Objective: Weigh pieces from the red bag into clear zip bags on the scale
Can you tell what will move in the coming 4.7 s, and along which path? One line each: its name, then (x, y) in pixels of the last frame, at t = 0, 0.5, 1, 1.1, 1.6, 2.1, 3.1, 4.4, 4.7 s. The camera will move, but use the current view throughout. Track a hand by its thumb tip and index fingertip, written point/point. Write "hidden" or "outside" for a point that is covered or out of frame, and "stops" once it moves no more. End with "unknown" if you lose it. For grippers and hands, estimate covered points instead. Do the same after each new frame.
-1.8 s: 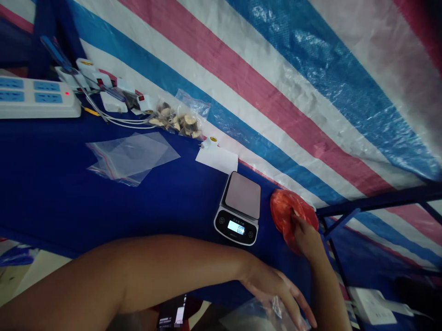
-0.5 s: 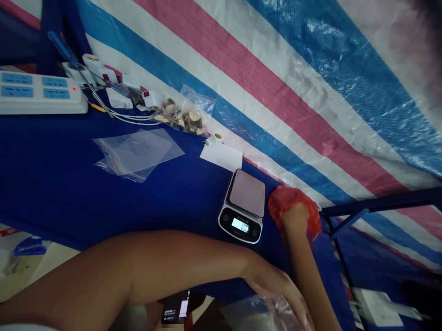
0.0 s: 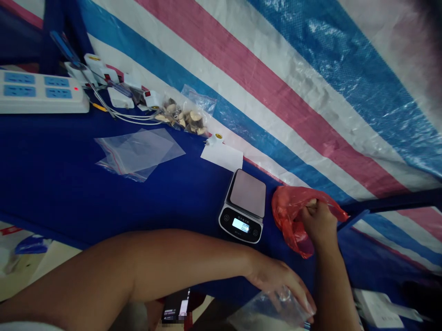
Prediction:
clear zip bag: (269, 311) (276, 309) (277, 314) (276, 315) (277, 313) (278, 314) (273, 319) (262, 193) (261, 192)
handful of dried root slices: (312, 207) (337, 277) (317, 276) (315, 277) (329, 273) (315, 278) (264, 326) (255, 189) (255, 188)
left hand: (309, 318)/(311, 312) (300, 320)/(311, 288) (302, 330)/(313, 306) (303, 330)/(312, 304) (307, 329)/(314, 305) (306, 325)/(315, 310) (302, 323)/(313, 296) (231, 160)/(228, 160) (231, 160)/(215, 160)
right hand: (302, 207)/(306, 206) (314, 275)/(315, 270) (298, 278)/(297, 277) (296, 279)/(295, 275) (308, 274)/(308, 271) (314, 278)/(308, 276) (306, 296)/(296, 286) (283, 193)/(279, 206) (284, 198)/(281, 207)

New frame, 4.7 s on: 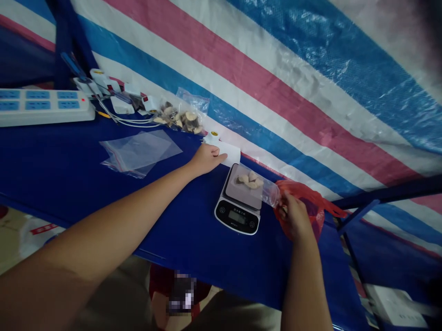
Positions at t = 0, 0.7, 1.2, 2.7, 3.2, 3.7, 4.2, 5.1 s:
small handful of dried root slices: hidden hidden hidden hidden (309, 201) (315, 221) (287, 205) (261, 193)
left hand: (226, 155)/(209, 155) (224, 159)/(212, 158) (224, 159)/(212, 158) (225, 160)/(214, 159) (225, 160)/(213, 159) (225, 160)/(214, 159) (231, 159)/(217, 161) (240, 176)/(237, 172)
right hand: (281, 190)/(279, 200) (284, 193)/(285, 193) (291, 200)/(287, 198) (292, 197)/(291, 199) (300, 199)/(304, 196) (319, 217)/(319, 205) (293, 203)/(296, 200) (273, 193)/(273, 193)

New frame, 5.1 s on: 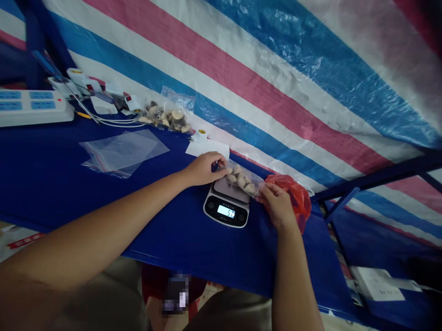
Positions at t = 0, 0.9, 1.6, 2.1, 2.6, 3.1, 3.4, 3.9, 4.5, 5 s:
clear zip bag: (242, 180) (239, 179) (239, 179) (239, 179) (240, 177) (262, 178) (270, 178) (270, 175) (270, 175) (259, 137)
handful of dried root slices: (237, 177) (235, 176) (235, 176) (235, 176) (238, 176) (262, 183) (270, 188) (270, 192) (278, 201) (251, 189)
left hand: (227, 171)/(225, 168) (211, 149)/(195, 155) (212, 152)/(198, 156) (217, 155)/(208, 159) (229, 174)/(229, 171) (267, 165)/(270, 168) (279, 162)/(283, 166) (282, 153)/(286, 158) (278, 154)/(280, 156) (258, 113)/(256, 112)
right hand: (260, 185)/(261, 186) (274, 181)/(288, 199) (271, 180)/(269, 192) (263, 183)/(260, 187) (247, 187)/(247, 182) (269, 187)/(266, 182) (272, 188)/(269, 181) (276, 180)/(270, 182) (274, 187)/(273, 192) (240, 188)/(251, 179)

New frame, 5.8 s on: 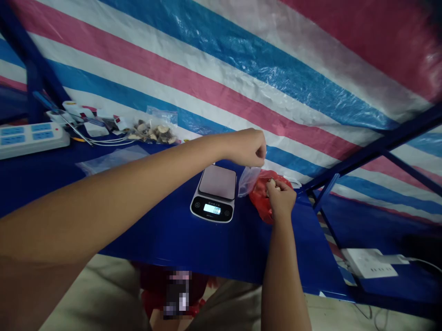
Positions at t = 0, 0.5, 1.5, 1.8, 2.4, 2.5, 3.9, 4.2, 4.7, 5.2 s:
clear zip bag: (249, 179) (249, 188) (220, 177) (227, 184) (225, 188) (224, 186) (217, 184) (222, 187) (221, 193) (218, 194)
handful of dried root slices: (274, 186) (273, 185) (268, 186) (265, 186) (263, 187) (263, 187) (258, 189) (256, 192) (239, 188) (236, 181)
left hand: (258, 163)/(262, 165) (251, 167)/(264, 170) (210, 165)/(210, 159) (222, 207)/(241, 171) (233, 202)/(242, 179) (231, 204)/(237, 176) (210, 200)/(225, 175) (222, 198)/(237, 171) (229, 207)/(238, 173) (228, 205)/(238, 172)
right hand: (270, 182)/(268, 182) (269, 181)/(269, 181) (265, 180)/(265, 181) (260, 180)/(261, 180) (257, 180)/(257, 180) (257, 181)/(258, 180) (253, 181)/(253, 181) (250, 184)/(248, 184) (226, 193)/(226, 188) (233, 171)/(232, 172)

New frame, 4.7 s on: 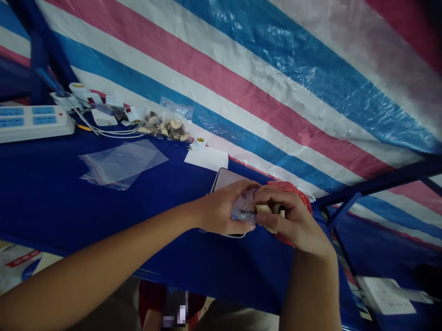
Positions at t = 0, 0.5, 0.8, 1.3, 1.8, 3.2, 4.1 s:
clear zip bag: (242, 209) (238, 209) (241, 207) (238, 209) (224, 225) (246, 190) (239, 187)
handful of dried root slices: (268, 210) (262, 198) (270, 200) (265, 198) (228, 225) (238, 193) (232, 188)
left hand: (254, 230)/(264, 189) (252, 227)/(265, 187) (257, 221)/(260, 181) (259, 225)/(258, 184) (252, 218)/(261, 196) (218, 152)/(216, 155) (217, 159)/(199, 166)
right hand: (255, 216)/(255, 209) (260, 187)/(257, 187) (252, 188)/(252, 184) (273, 176)/(265, 186) (254, 202)/(255, 190) (264, 181)/(255, 186) (272, 179)/(284, 197)

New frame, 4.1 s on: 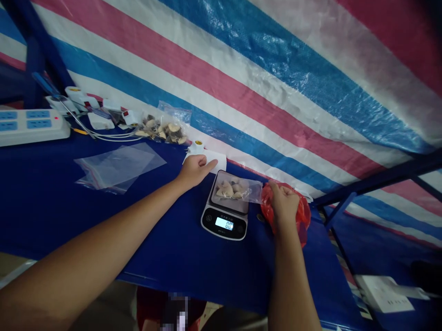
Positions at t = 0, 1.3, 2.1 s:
right hand: (270, 181)/(282, 198) (265, 178)/(265, 189) (259, 175)/(258, 181)

